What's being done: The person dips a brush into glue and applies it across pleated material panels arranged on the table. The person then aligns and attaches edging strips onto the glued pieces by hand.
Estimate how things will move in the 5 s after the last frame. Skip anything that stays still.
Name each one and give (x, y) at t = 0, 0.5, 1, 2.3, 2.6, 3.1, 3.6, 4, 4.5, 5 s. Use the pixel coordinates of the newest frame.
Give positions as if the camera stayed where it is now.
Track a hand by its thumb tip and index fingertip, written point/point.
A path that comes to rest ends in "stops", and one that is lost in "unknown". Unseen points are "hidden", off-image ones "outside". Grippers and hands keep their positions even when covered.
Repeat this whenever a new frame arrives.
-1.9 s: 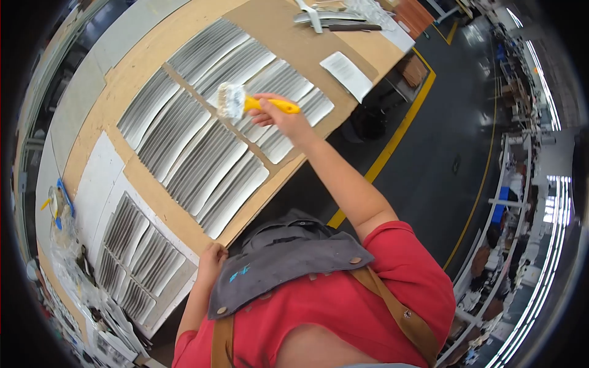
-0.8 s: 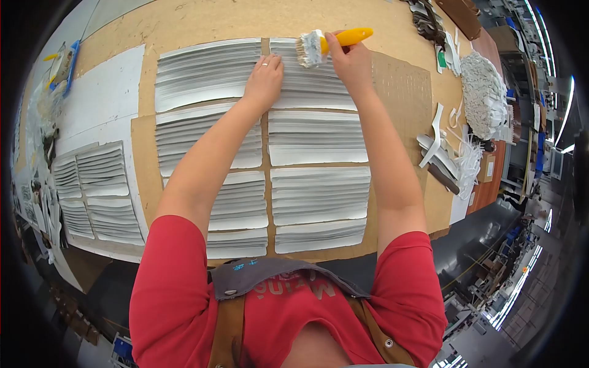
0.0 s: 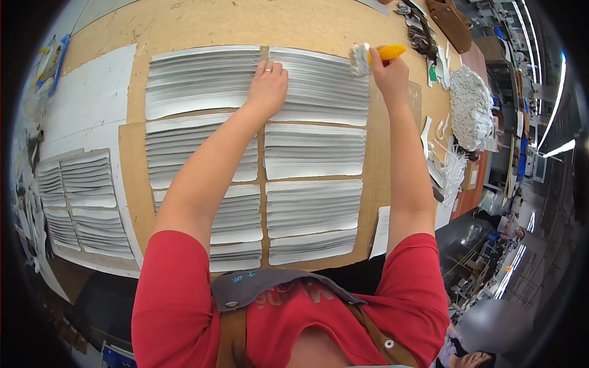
yellow-handled glue brush: (374, 56) (303, 45) (357, 60) (390, 83) (310, 57) (391, 90) (303, 70) (312, 71) (394, 93) (342, 102)
left hand: (277, 83)/(279, 75) (279, 83)/(281, 74) (278, 84)/(279, 73) (281, 92)/(282, 90) (280, 95)/(282, 91) (280, 90)/(283, 85) (281, 120)/(284, 112) (279, 118)/(282, 112) stops
right hand: (370, 51)/(373, 56) (296, 46)/(306, 45) (354, 59)/(361, 65) (390, 76)/(394, 82) (307, 58)/(310, 57) (390, 85)/(395, 92) (297, 69)/(300, 72) (306, 72)/(314, 75) (392, 86)/(396, 93) (341, 99)/(342, 101)

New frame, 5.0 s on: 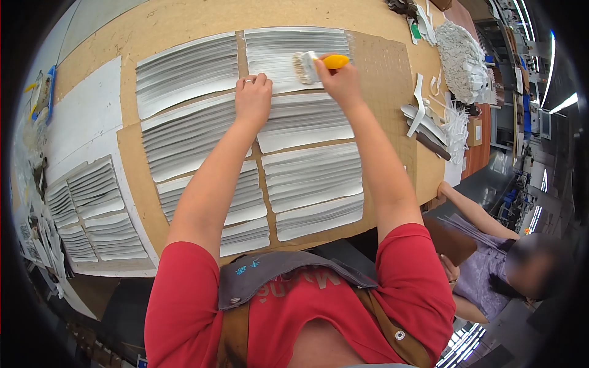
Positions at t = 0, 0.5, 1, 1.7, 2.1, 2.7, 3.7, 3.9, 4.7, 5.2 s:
yellow-handled glue brush: (319, 64) (316, 66) (374, 56) (385, 42) (277, 55) (263, 68) (282, 52) (275, 47) (405, 65) (300, 115)
left hand: (265, 89)/(266, 86) (265, 88)/(266, 86) (265, 88)/(266, 86) (264, 92)/(266, 81) (264, 104)/(263, 95) (265, 105)/(263, 97) (264, 101)/(261, 97) (263, 99)/(260, 97) (266, 100)/(263, 93) (272, 137)/(272, 128)
right hand: (317, 62)/(320, 64) (314, 65)/(316, 65) (373, 50)/(373, 51) (389, 35)/(384, 41) (271, 54)/(276, 56) (260, 67)/(264, 68) (277, 52)/(280, 55) (271, 42)/(281, 45) (410, 58)/(409, 62) (297, 113)/(302, 113)

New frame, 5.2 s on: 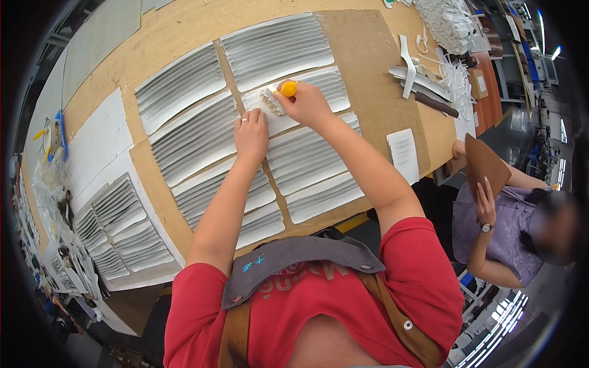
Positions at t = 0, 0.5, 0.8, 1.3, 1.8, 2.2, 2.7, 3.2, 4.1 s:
yellow-handled glue brush: (280, 96) (336, 64) (246, 101) (267, 91) (339, 66) (253, 109) (294, 99) (326, 79) (272, 125)
left hand: (264, 124)/(263, 115) (262, 123)/(262, 117) (263, 125)/(261, 116) (262, 123)/(260, 115) (264, 133)/(262, 123) (267, 140)/(265, 131) (264, 141)/(265, 131) (267, 146)/(265, 134) (276, 150)/(268, 139)
right hand: (276, 94)/(281, 94) (329, 61)/(335, 63) (248, 102)/(250, 94) (267, 93)/(273, 90) (336, 61)/(338, 62) (252, 108)/(258, 104) (293, 102)/(296, 97) (325, 81)/(325, 78) (281, 131)/(275, 127)

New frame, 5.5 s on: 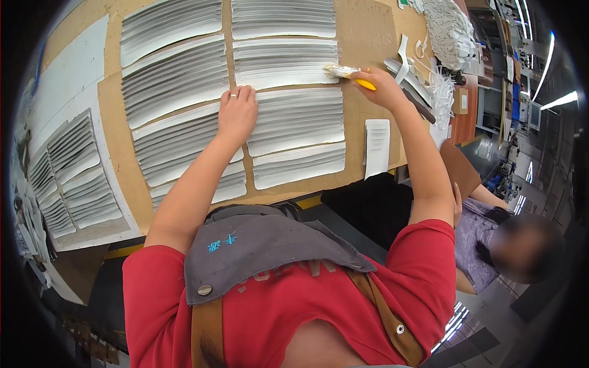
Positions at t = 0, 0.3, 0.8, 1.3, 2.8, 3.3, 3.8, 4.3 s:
yellow-handled glue brush: (351, 75) (353, 76) (281, 55) (363, 48) (425, 156) (423, 148) (416, 145) (400, 156)
left hand: (255, 104)/(252, 90) (254, 103)/(252, 91) (249, 85)/(251, 76) (249, 82)/(249, 77) (277, 223)/(281, 221) (347, 205)/(349, 196) (379, 171)/(382, 160) (377, 170)/(380, 161)
right hand: (356, 85)/(353, 79) (355, 83)/(354, 78) (287, 54)/(289, 55) (359, 41)/(361, 51) (438, 155)/(432, 152) (430, 147)/(427, 144) (416, 146)/(415, 142) (400, 159)/(400, 155)

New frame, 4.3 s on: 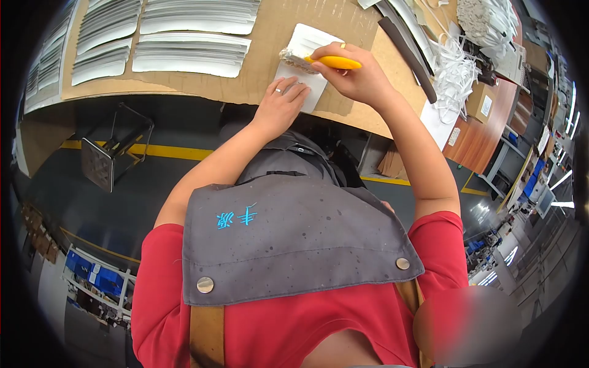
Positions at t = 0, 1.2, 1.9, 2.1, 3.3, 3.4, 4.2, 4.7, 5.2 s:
yellow-handled glue brush: (316, 62) (308, 57) (317, 29) (311, 42) (355, 46) (367, 43) (336, 76) (322, 67) (330, 65)
right hand: (315, 68)/(317, 61) (311, 64)/(309, 58) (319, 35)/(321, 27) (313, 47)/(315, 40) (352, 49)/(357, 44) (363, 45)/(366, 42) (337, 82)/(338, 75) (323, 77)/(324, 69) (329, 73)/(331, 64)

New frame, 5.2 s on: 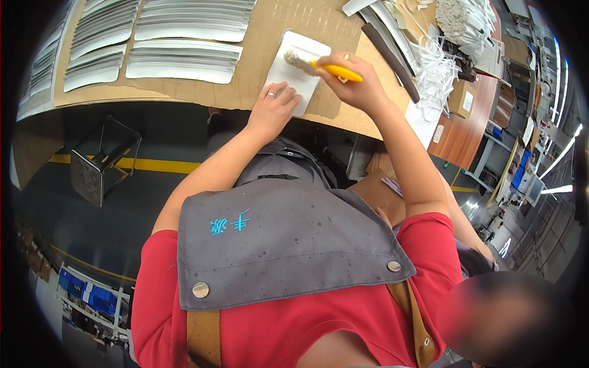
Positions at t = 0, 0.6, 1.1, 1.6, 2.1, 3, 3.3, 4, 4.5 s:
yellow-handled glue brush: (320, 67) (311, 59) (300, 39) (345, 50) (348, 42) (304, 74) (369, 5) (278, 25) outside
left hand: (289, 109)/(298, 97) (288, 110)/(299, 96) (291, 107)/(299, 96) (292, 106)/(300, 97) (293, 107)/(295, 98) (291, 114)/(294, 104) (291, 117)/(294, 105) (92, 127)/(92, 122) (128, 51)/(132, 39)
right hand: (320, 75)/(322, 67) (312, 61)/(315, 56) (302, 46)/(303, 38) (344, 51)/(348, 51) (342, 48)/(346, 46) (305, 86)/(305, 78) (373, 9)/(376, 9) (302, 20)/(294, 23) outside

